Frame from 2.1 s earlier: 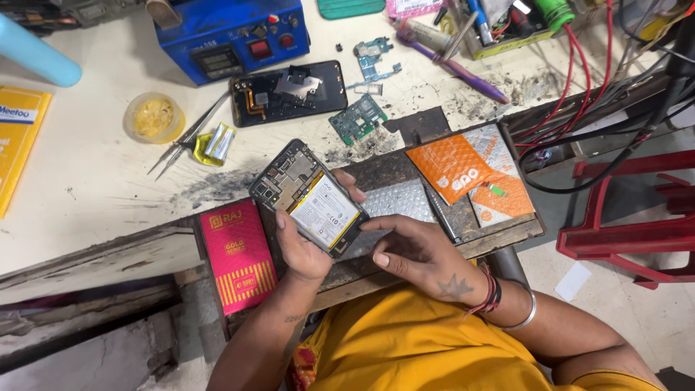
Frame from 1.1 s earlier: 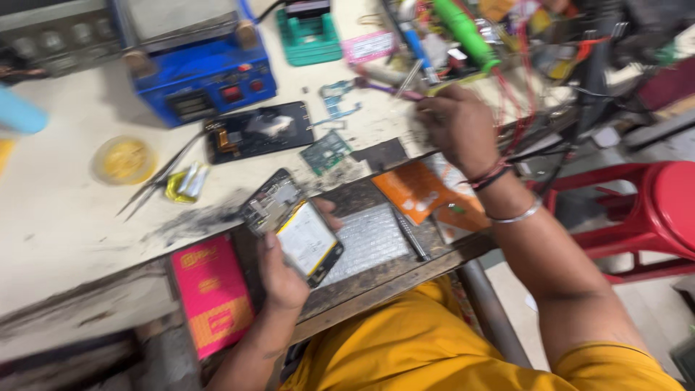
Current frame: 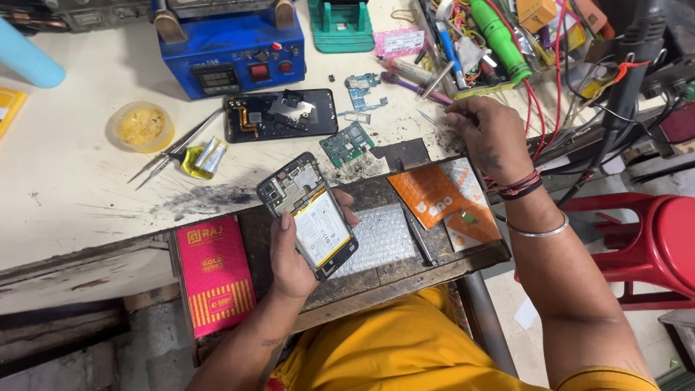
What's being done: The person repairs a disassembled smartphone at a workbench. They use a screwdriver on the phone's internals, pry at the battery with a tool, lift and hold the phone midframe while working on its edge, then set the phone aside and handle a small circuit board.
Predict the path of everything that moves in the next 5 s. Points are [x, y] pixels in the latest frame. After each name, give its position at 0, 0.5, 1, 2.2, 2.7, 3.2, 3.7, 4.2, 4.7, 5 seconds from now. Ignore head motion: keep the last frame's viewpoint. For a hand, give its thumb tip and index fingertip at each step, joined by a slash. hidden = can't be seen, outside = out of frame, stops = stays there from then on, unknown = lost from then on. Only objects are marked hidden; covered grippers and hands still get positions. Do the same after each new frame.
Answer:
opened smartphone midframe: [307, 216] [315, 209] [315, 203] [298, 204] [300, 207] [298, 211] [286, 218] [275, 221] stops
thin metal pry blade: [430, 117] [428, 119] [431, 123] [340, 267] [337, 268] [335, 268] [333, 270] [337, 258] [343, 248] [345, 239]
small black speaker module: [338, 258] [341, 255] [344, 253] [340, 242] [336, 243] [333, 245] [327, 245] [323, 232] [327, 227] [328, 223]
white phone battery with yellow edges: [320, 228] [327, 222] [328, 216] [314, 216] [314, 220] [314, 224] [302, 228] [293, 226] stops
left hand: [282, 215]/[328, 188] [287, 208]/[336, 184] [288, 201]/[337, 179] [265, 224]/[316, 183] [274, 229]/[321, 190] [276, 234]/[317, 192] [265, 251]/[279, 183] [262, 257]/[255, 187] [262, 258]/[240, 192] [263, 252]/[241, 195]
right hand: [449, 118]/[453, 110] [435, 120]/[441, 113] [447, 126]/[446, 125] [354, 275]/[349, 265] [350, 275]/[346, 269] [353, 279]/[345, 271] [350, 288]/[341, 274] [355, 276]/[341, 258] [358, 260]/[346, 250] [358, 249]/[353, 243]

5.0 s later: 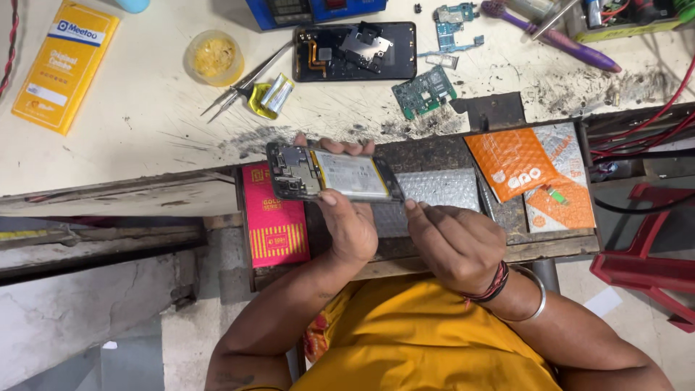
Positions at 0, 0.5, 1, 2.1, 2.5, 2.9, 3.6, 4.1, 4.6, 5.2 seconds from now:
opened smartphone midframe: [331, 174] [337, 167] [356, 161] [357, 162] [362, 162] [362, 162] [366, 165] [361, 164] stops
thin metal pry blade: [405, 200] [424, 181] [427, 194] [421, 193] [425, 201] [426, 205] [430, 215] [430, 213] [424, 209] [421, 199]
small black speaker module: [389, 179] [391, 201] [394, 211] [393, 208] [394, 214] [394, 216] [395, 222] [393, 219] [393, 216] [393, 211]
white phone battery with yellow edges: [351, 176] [356, 177] [369, 178] [371, 178] [374, 180] stops
left hand: [319, 200]/[304, 139] [301, 183]/[332, 113] [304, 173]/[367, 116] [309, 179]/[378, 134] [310, 171]/[389, 139] [309, 164]/[397, 149] [312, 162]/[406, 155] [303, 167]/[393, 150] [303, 173]/[388, 149] [314, 185]/[382, 141]
right hand: [417, 212]/[413, 204] [436, 192]/[439, 182] [438, 203]/[438, 191] [431, 211]/[424, 197] [434, 211]/[433, 204] [441, 215]/[436, 210] [440, 220]/[435, 218] [443, 223]/[443, 216] [438, 219]/[436, 207] [433, 215]/[427, 205]

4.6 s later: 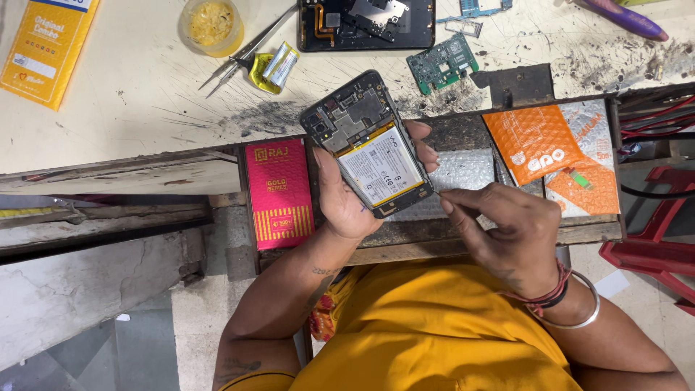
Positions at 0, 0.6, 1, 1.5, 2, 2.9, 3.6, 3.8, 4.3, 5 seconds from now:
opened smartphone midframe: [368, 144] [370, 144] [369, 141] [371, 142] [375, 144] [387, 142] [417, 143] [420, 141] [422, 140] [433, 147]
thin metal pry blade: [437, 192] [433, 182] [429, 180] [435, 193] [437, 200] [447, 201] [447, 190] [448, 187] [440, 191] [450, 189]
small black speaker module: [403, 200] [403, 195] [401, 193] [402, 200] [404, 205] [410, 203] [414, 209] stops
white phone battery with yellow edges: [381, 165] [384, 165] [382, 162] [383, 165] [385, 167] [396, 164] [417, 166] [419, 164] [420, 163] [426, 171]
left hand: [309, 153]/[400, 128] [320, 166]/[393, 119] [322, 160]/[395, 118] [316, 145]/[407, 129] [319, 140]/[415, 135] [338, 139]/[418, 122] [370, 131]/[436, 123] [375, 129]/[439, 120] [378, 128]/[440, 122] [397, 137]/[449, 131]
right hand: [451, 203]/[449, 190] [445, 199]/[440, 188] [440, 197]/[437, 187] [448, 204]/[445, 198] [450, 206]/[445, 203] [461, 203]/[461, 198] [463, 205]/[438, 195] [462, 205]/[440, 194] [459, 216]/[433, 193] [470, 220]/[441, 201]

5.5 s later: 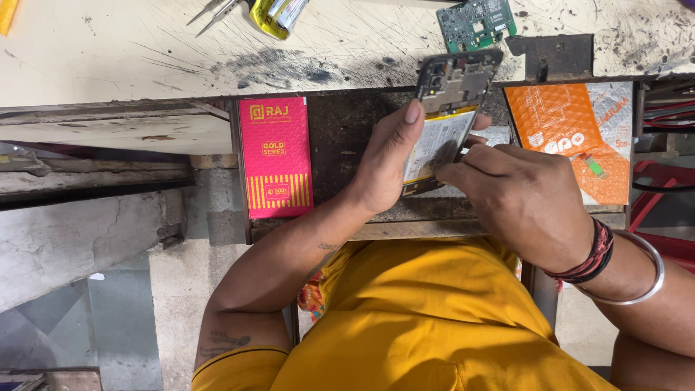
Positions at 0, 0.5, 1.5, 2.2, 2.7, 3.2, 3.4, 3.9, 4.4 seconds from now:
opened smartphone midframe: [447, 119] [441, 117] [416, 110] [415, 116] [420, 111] [434, 114] stops
thin metal pry blade: [459, 156] [452, 176] [457, 172] [454, 170] [465, 168] hidden hidden hidden hidden
white phone battery with yellow edges: [437, 146] [434, 141] [419, 135] [420, 141] [422, 137] [430, 139] stops
left hand: [410, 108]/[465, 106] [397, 99]/[461, 99] [365, 93]/[448, 87] [363, 108]/[442, 92] [374, 103]/[445, 89] [394, 109]/[450, 94] [401, 110]/[452, 93] [409, 108]/[456, 101] [407, 105]/[454, 93]
right hand: [478, 193]/[443, 171] [468, 182]/[462, 170] [469, 180]/[472, 171] [466, 180]/[469, 171] [468, 176]/[469, 161] [439, 185]/[447, 163] [439, 186]/[445, 162] [439, 191]/[443, 166] [432, 188]/[440, 165]

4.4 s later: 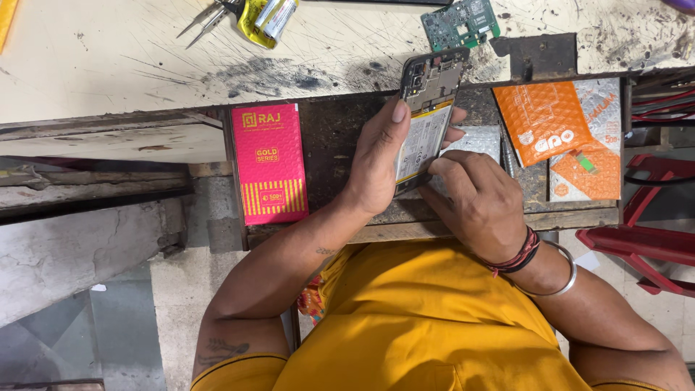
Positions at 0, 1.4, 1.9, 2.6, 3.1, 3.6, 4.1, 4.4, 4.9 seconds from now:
opened smartphone midframe: [427, 119] [427, 123] [427, 125] [428, 124] [425, 119] [419, 112] [413, 112] [420, 116] [419, 114]
left hand: [397, 108]/[443, 95] [396, 106]/[445, 103] [397, 106]/[443, 106] [397, 108]/[445, 107] [396, 108]/[443, 101] [385, 102]/[437, 94] [374, 98]/[430, 94] [381, 101]/[437, 97] [383, 95]/[439, 94]
right hand: [427, 189]/[433, 166] [425, 196]/[438, 172] [423, 198]/[437, 174] [423, 199]/[438, 175] [421, 197]/[433, 182] [439, 212]/[447, 198] [454, 219]/[456, 207] [500, 270]/[490, 260] [439, 223]/[430, 202]

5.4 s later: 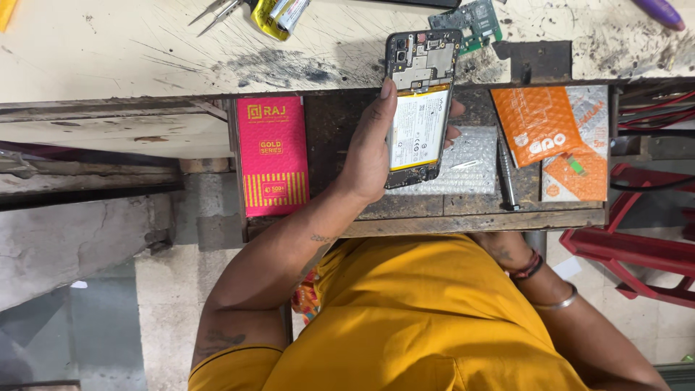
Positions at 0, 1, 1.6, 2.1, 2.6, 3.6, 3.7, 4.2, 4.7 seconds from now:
opened smartphone midframe: [418, 109] [398, 103] [409, 111] [424, 125] [429, 130] [432, 135] [433, 137] [436, 129] [434, 127]
white phone battery with yellow edges: [417, 129] [402, 122] [411, 130] [417, 146] [423, 151] [427, 158] [427, 157] [426, 151] [416, 148]
left hand: [382, 87]/[442, 85] [357, 80]/[425, 76] [366, 90]/[432, 78] [389, 105]/[436, 98] [404, 110]/[446, 114] [413, 116]/[451, 128] [410, 115]/[447, 127] [404, 109]/[449, 103] [394, 105]/[446, 105]
right hand: [451, 210]/[449, 199] [587, 59]/[577, 35] [457, 159]/[460, 140] [447, 123]/[447, 102] [445, 114]/[451, 101] [447, 121]/[453, 112] [444, 124]/[455, 113] [440, 126]/[453, 118] [441, 139]/[447, 112]

